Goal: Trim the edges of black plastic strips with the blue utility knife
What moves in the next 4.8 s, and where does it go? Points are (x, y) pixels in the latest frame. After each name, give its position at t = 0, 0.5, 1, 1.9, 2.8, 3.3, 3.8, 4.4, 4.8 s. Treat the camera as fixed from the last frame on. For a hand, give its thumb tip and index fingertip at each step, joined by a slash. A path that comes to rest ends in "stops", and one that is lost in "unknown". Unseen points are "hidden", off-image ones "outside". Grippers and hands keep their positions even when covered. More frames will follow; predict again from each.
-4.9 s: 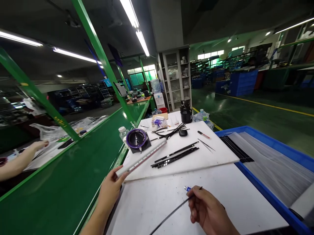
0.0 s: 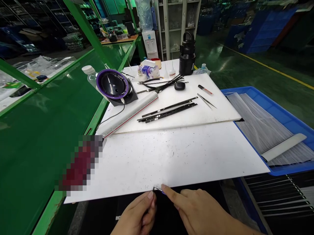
blue utility knife: (162, 191) (161, 190) (162, 191) (161, 190) (181, 203) (181, 203) (199, 155) (188, 166) (188, 166)
thin black plastic strip: (154, 193) (154, 193) (154, 193) (154, 193) (154, 194) (154, 194) (154, 195) (156, 198) (162, 171)
left hand: (154, 188)/(155, 209) (154, 188)/(154, 209) (155, 188)/(154, 210) (155, 189)/(150, 213) (155, 190)/(153, 209) (153, 191)/(153, 210) unknown
right hand: (179, 208)/(162, 187) (183, 211)/(163, 188) (180, 209)/(162, 187) (185, 213)/(163, 188) (186, 217)/(162, 188) (185, 217)/(162, 189) (202, 161)/(185, 147) (158, 188)/(155, 189) unknown

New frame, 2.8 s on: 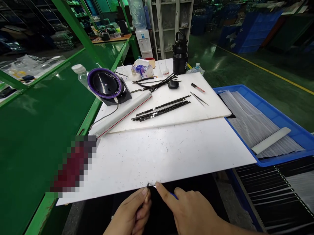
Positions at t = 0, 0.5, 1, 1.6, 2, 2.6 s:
blue utility knife: (174, 196) (174, 196) (190, 149) (177, 159) stops
thin black plastic strip: (148, 190) (148, 190) (148, 190) (148, 192) (154, 166) (161, 131)
long white plastic housing with red stripe: (122, 113) (122, 113) (122, 113) (122, 113) (122, 113) (125, 128)
right hand: (180, 209)/(157, 184) (179, 210)/(157, 185) (194, 156)/(177, 143) (150, 183)/(148, 184) unknown

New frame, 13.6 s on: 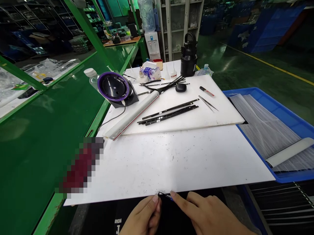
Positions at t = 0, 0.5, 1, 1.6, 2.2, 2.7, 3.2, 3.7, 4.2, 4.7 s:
blue utility knife: (170, 196) (188, 202) (188, 202) (190, 203) (188, 204) (173, 193) (169, 195) (188, 204) (169, 195) (185, 209)
thin black plastic strip: (159, 196) (159, 196) (159, 197) (159, 197) (158, 198) (158, 208) (158, 201) stops
left hand: (159, 194)/(158, 216) (160, 191)/(158, 215) (162, 193)/(160, 212) (157, 192)/(156, 214) (159, 193)/(157, 212) (163, 198)/(166, 208) (163, 195)/(158, 209) stops
right hand: (192, 214)/(171, 194) (188, 216)/(171, 193) (186, 224)/(172, 193) (194, 219)/(172, 192) (189, 224)/(172, 194) (195, 216)/(173, 189) (193, 217)/(170, 193) (192, 218)/(171, 193) (193, 219)/(171, 193) (186, 223)/(170, 196)

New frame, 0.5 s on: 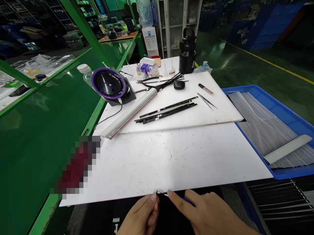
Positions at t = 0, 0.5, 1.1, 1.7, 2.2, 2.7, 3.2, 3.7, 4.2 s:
blue utility knife: (186, 201) (186, 201) (188, 201) (187, 203) (171, 192) (167, 194) (187, 202) (167, 194) (183, 207)
thin black plastic strip: (157, 196) (157, 197) (157, 197) (155, 198) (156, 207) (156, 201) stops
left hand: (158, 191)/(156, 214) (160, 192)/(158, 212) (155, 191)/(154, 214) (157, 193)/(155, 212) (160, 198)/(164, 208) (161, 195)/(156, 209) (160, 193)/(155, 207) (160, 194)/(155, 207) (159, 196)/(153, 208)
right hand: (186, 214)/(169, 192) (184, 222)/(170, 192) (192, 217)/(170, 192) (187, 222)/(170, 193) (194, 215)/(171, 189) (191, 215)/(168, 192) (191, 217)/(169, 193) (191, 218)/(169, 192) (184, 221)/(168, 195)

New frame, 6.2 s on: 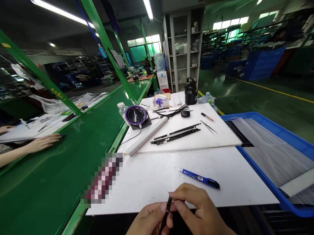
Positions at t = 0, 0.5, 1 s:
thin black plastic strip: (165, 217) (188, 196) (200, 165)
long white plastic housing with red stripe: (148, 135) (148, 135) (143, 151)
right hand: (180, 204)/(170, 200) (205, 173)/(205, 174) (234, 153)/(236, 151)

